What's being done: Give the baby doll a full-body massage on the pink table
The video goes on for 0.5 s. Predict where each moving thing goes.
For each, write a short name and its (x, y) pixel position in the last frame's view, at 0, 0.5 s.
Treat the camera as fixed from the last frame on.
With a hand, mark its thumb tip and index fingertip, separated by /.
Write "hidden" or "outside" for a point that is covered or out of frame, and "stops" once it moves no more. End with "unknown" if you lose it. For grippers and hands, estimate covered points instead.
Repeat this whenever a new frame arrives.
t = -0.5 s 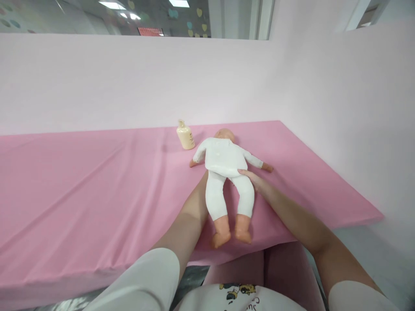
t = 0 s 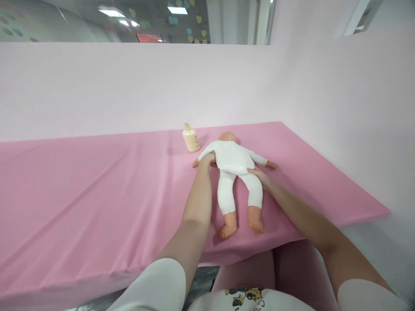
right hand: (247, 169)/(240, 163) (245, 174)/(249, 157)

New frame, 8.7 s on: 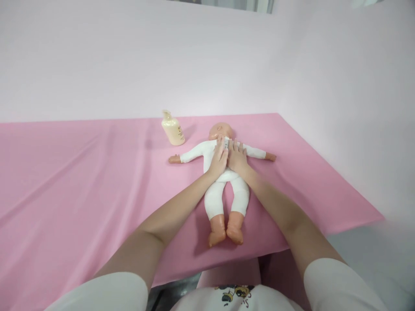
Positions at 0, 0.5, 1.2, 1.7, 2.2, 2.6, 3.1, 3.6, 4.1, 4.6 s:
left hand: (225, 148)/(226, 137) (219, 150)/(218, 139) (224, 154)/(227, 144) (221, 151)/(221, 141) (222, 150)/(217, 140) (213, 154)/(207, 147) stops
right hand: (226, 153)/(230, 141) (221, 164)/(222, 150) (227, 156)/(232, 146) (222, 155)/(223, 143) (225, 153)/(232, 143) (233, 150)/(242, 145) (235, 150)/(247, 147) (233, 153)/(240, 145) (219, 166)/(215, 154) (219, 177)/(209, 166)

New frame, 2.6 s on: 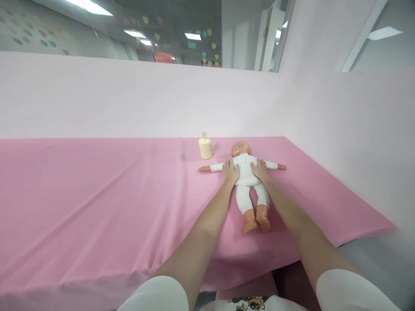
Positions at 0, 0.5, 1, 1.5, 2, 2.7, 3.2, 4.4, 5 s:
left hand: (236, 165)/(231, 160) (237, 165)/(231, 160) (237, 166)/(231, 160) (235, 165)/(231, 160) (234, 164)/(232, 160) (241, 169)/(236, 160) (243, 172)/(242, 163) (246, 166)/(247, 174) (246, 167)/(247, 168)
right hand: (252, 162)/(258, 160) (253, 163)/(262, 161) (252, 165)/(257, 160) (243, 174)/(238, 165) (243, 183)/(235, 174) (248, 170)/(246, 160) (248, 174)/(245, 164) (249, 172)/(246, 176) (252, 168)/(251, 158)

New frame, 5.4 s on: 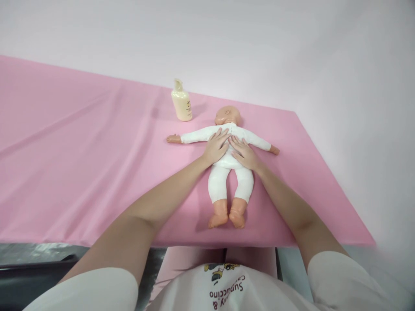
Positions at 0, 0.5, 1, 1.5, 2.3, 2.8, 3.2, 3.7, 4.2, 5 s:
left hand: (228, 143)/(231, 135) (227, 141)/(229, 131) (227, 143)/(224, 128) stops
right hand: (231, 152)/(227, 139) (232, 148)/(232, 161) (235, 145)/(231, 139) (230, 149)/(229, 136) (236, 142)/(237, 154) (230, 152)/(223, 147) (235, 146)/(238, 133) (229, 152)/(223, 155) (232, 146)/(231, 155) (232, 148)/(226, 137)

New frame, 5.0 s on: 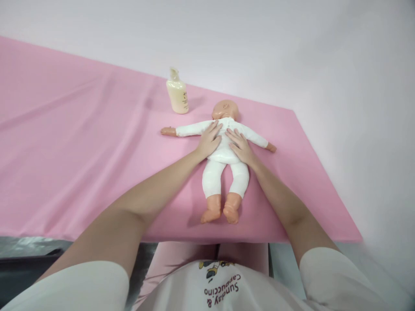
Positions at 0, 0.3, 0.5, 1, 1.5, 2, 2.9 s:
left hand: (220, 136)/(223, 125) (220, 136)/(223, 125) (221, 137)/(223, 125) (224, 141)/(231, 132) (223, 138)/(229, 142) (231, 152)/(224, 152) (222, 140)/(222, 144)
right hand: (228, 144)/(223, 133) (232, 140)/(236, 128) (232, 141)/(236, 128) (228, 145)/(227, 131) (231, 146)/(225, 143) (226, 153)/(230, 152) (230, 143)/(229, 145)

